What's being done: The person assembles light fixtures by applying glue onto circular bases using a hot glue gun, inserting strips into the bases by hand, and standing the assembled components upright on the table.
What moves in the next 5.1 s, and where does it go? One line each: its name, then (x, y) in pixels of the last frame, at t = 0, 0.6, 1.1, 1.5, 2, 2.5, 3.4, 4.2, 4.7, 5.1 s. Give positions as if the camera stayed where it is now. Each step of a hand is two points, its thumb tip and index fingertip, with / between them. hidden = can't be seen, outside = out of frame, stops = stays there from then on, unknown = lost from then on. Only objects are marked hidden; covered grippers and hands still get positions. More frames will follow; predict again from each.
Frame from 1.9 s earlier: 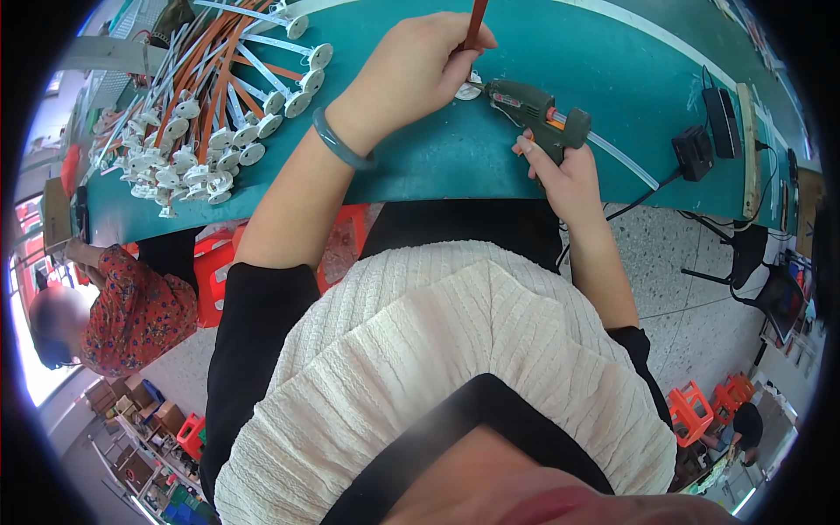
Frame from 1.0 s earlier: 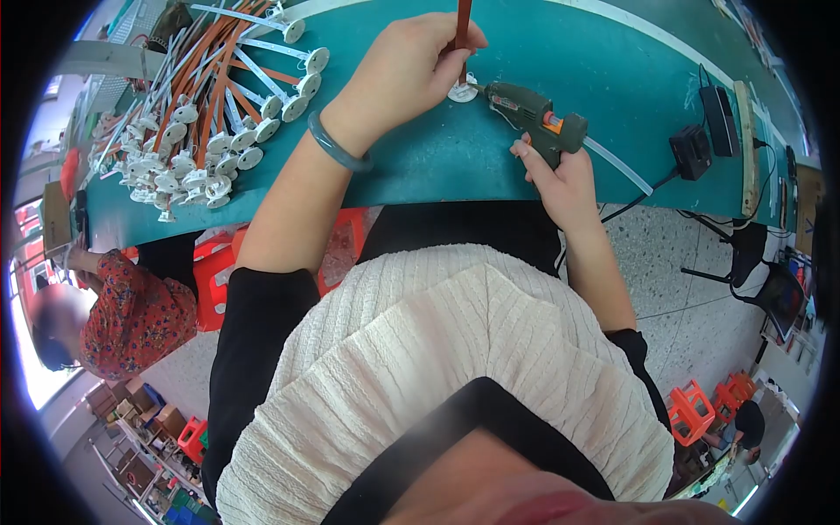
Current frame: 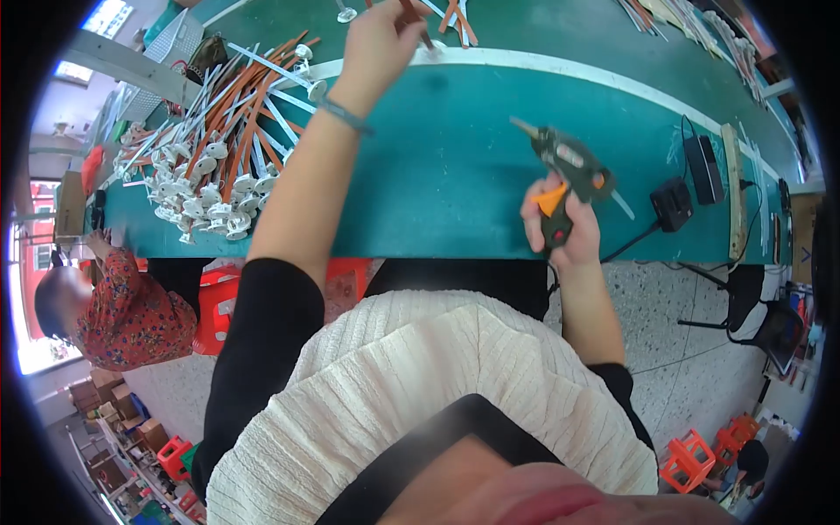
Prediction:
dark green hot glue gun: (568, 168) (582, 175) (580, 174) (581, 175) (579, 173) (584, 172) (622, 208) (664, 125) (672, 149) (700, 160)
LED strip with round white base: hidden hidden (376, 28) (376, 28) (376, 28) (376, 28) outside (508, 47) (584, 146) (592, 156)
left hand: (425, 27)/(423, 18) outside (409, 49)/(391, 44) (400, 44)/(376, 28) (392, 29)/(375, 25) (429, 67)/(418, 62) (384, 0)/outside (510, 72)/(486, 60) (479, 114)/(468, 122) (433, 174)/(422, 122)
right hand: (582, 193)/(553, 188) (578, 197)/(560, 187) (576, 196)/(560, 187) (578, 196)/(563, 186) (574, 196)/(560, 186) (580, 199)/(564, 187) (610, 230)/(597, 210) (593, 147)/(626, 109) (612, 133)/(640, 106) (663, 158)/(677, 133)

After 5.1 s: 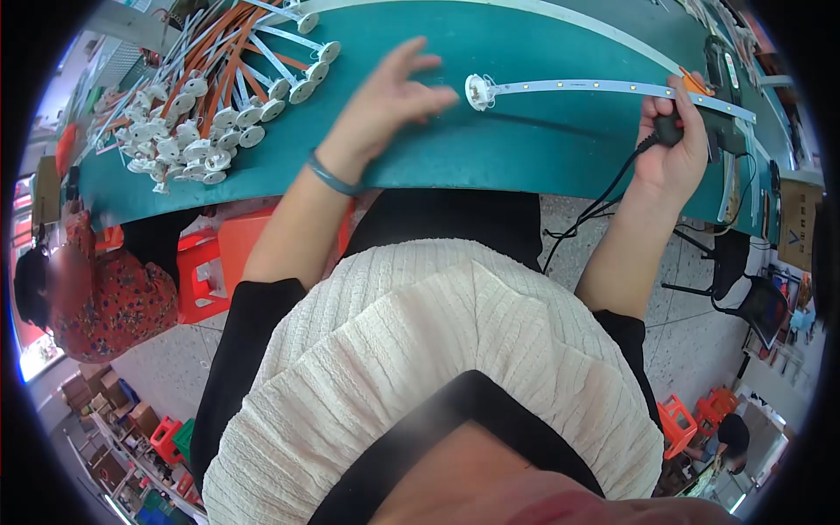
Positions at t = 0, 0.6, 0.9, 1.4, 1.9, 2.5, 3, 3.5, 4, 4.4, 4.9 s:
dark green hot glue gun: (713, 100) (718, 119) (704, 87) (664, 109) (633, 120) (634, 118) (632, 118) (633, 124) (578, 127) (538, 122) (523, 113)
LED strip with round white base: (604, 87) (614, 97) (610, 87) outside outside stops
LED strip with round white base: hidden hidden hidden hidden hidden hidden hidden outside (430, 8) (478, 35) (479, 37)
left hand: (440, 90)/(425, 44) (67, 150)/(73, 170) (482, 43)/outside outside outside outside (389, 89)/(366, 88) outside/(265, 2) (435, 26)/(443, 17) (471, 64)/(476, 52) (476, 60)/(478, 51)
right hand: (679, 91)/(689, 74) (679, 105)/(691, 93) (650, 82)/(669, 68) (615, 104)/(631, 87) (589, 131)/(605, 112) (593, 132)/(605, 112) (593, 130)/(604, 109) (595, 130)/(605, 110) (573, 144)/(558, 128) (531, 144)/(521, 140) (514, 135)/(510, 131)

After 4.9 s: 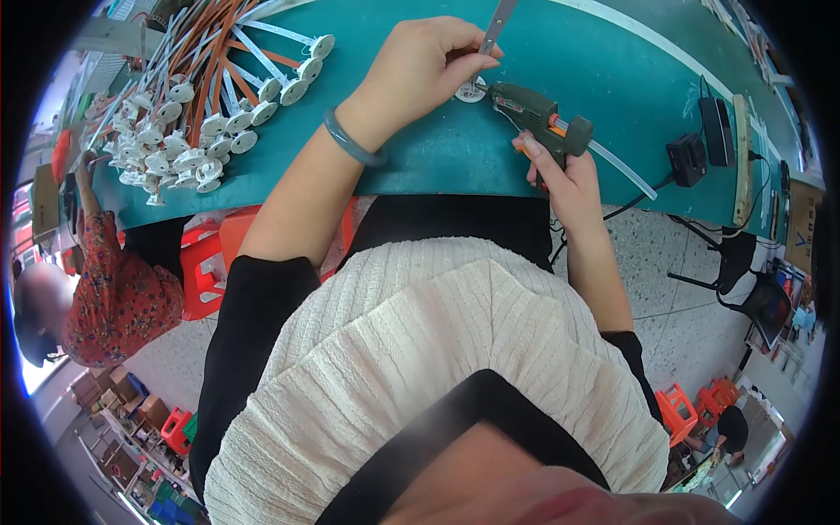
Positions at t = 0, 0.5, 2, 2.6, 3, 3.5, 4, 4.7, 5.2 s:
dark green hot glue gun: (538, 118) (537, 117) (538, 112) (533, 121) (592, 125) (597, 120) stops
LED strip with round white base: (492, 34) (491, 32) (478, 28) (478, 28) outside outside stops
LED strip with round white base: hidden hidden hidden hidden hidden hidden hidden (227, 16) (315, 86)
left hand: (489, 61)/(490, 50) (490, 60)/(489, 47) (482, 50)/(495, 40) (477, 50)/(490, 40) (449, 11)/outside outside outside outside/(183, 12) (294, 117)/(285, 79)
right hand: (528, 143)/(524, 136) (525, 144)/(526, 146) (527, 136)/(526, 140) (523, 143)/(525, 130) (590, 148)/(567, 135) (597, 149)/(576, 132) stops

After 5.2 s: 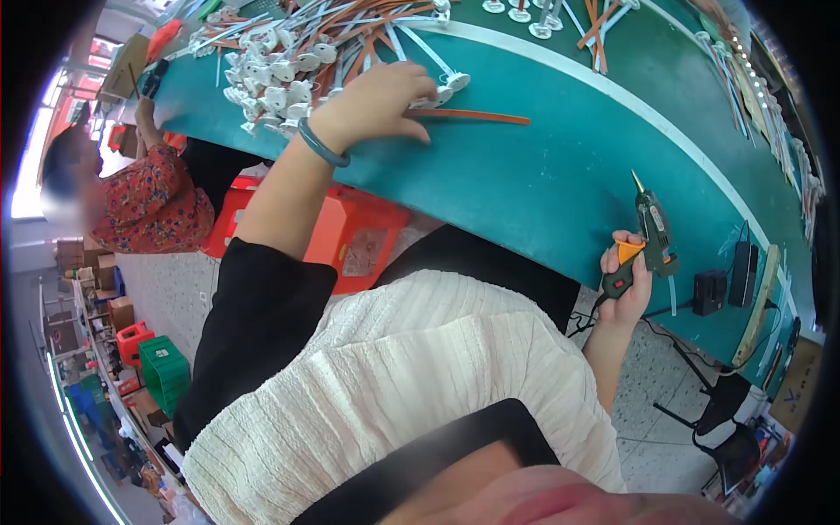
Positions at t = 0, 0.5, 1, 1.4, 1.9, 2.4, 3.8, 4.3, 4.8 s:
dark green hot glue gun: (651, 234) (650, 238) (607, 221) (590, 198) (590, 202) (619, 221) (587, 201) (633, 225) (640, 223)
LED strip with round white base: (453, 114) (415, 12) (589, 119) (584, 117) (583, 117) (566, 112) (583, 120) (575, 45) (577, 50)
left hand: (425, 130)/(431, 95) (406, 5)/outside (572, 137)/(570, 128) (565, 143)/(563, 135) (568, 143)/(565, 135) (557, 125)/(566, 117) (563, 134)/(573, 128) (565, 40)/(559, 34) (550, 79)/(564, 73)
right hand: (641, 255)/(631, 236) (638, 257)/(632, 239) (598, 240)/(590, 228) (577, 217)/(574, 211) (574, 218)/(573, 216) (606, 237)/(597, 223) (574, 218)/(572, 217) (633, 243)/(614, 228) (640, 245)/(621, 228)

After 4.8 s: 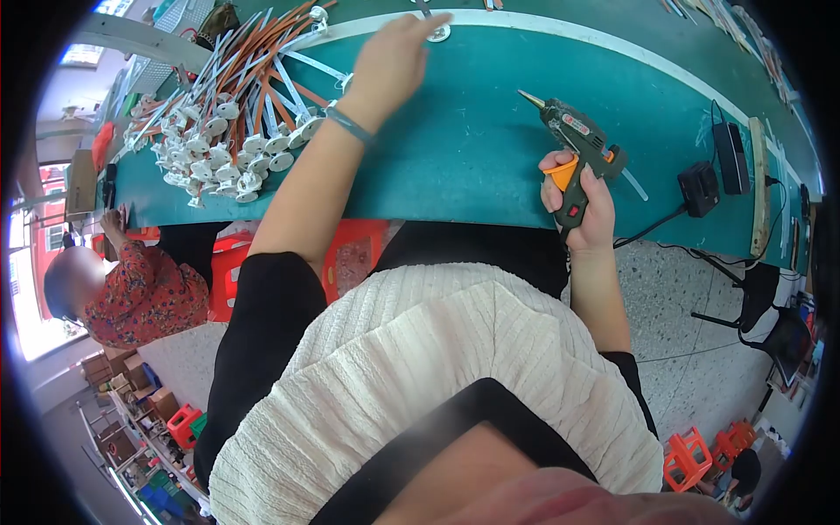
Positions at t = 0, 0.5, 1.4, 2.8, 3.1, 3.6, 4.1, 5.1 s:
dark green hot glue gun: (580, 142) (595, 145) (600, 149) (595, 145) (598, 146) (602, 147) (506, 46) (642, 111)
LED strip with round white base: (427, 12) (427, 12) (427, 12) (427, 12) (427, 12) (427, 12) (408, 2) (429, 3)
left hand: (426, 38)/(438, 26) (471, 124)/(453, 130) (310, 304)/(308, 299) (397, 40)/(385, 32) (440, 72)/(429, 73) (461, 92)/(451, 98) outside (431, 39)/(414, 30)
right hand: (590, 166)/(561, 156) (605, 174)/(576, 161) (607, 174)/(578, 163) (601, 173)/(576, 159) (603, 173)/(578, 159) (601, 171)/(580, 156) (494, 52)/(491, 64) (646, 127)/(643, 147)

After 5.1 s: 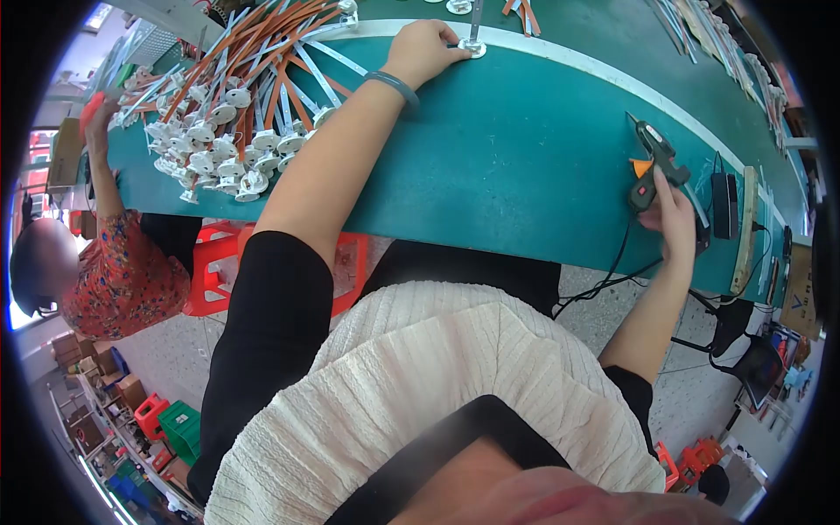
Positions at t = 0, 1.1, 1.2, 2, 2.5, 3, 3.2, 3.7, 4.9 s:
LED strip with round white base: (476, 20) outside outside (497, 2) (497, 2) outside outside (503, 15) (503, 15)
left hand: (467, 56)/(450, 42) (64, 107)/(65, 118) (62, 162)/(64, 174) (315, 191)/(320, 190) (489, 206)/(472, 221) (472, 29)/(475, 14) (465, 10)/(466, 6) (242, 49)/(252, 41) (590, 248)/(604, 210)
right hand: (659, 178)/(652, 194) (498, 4)/(502, 3) (495, 8)/(498, 4) (497, 118)/(509, 120) (492, 198)/(465, 161) (489, 15)/(500, 1) (491, 13)/(500, 13) (536, 26)/(536, 27) (641, 231)/(633, 224)

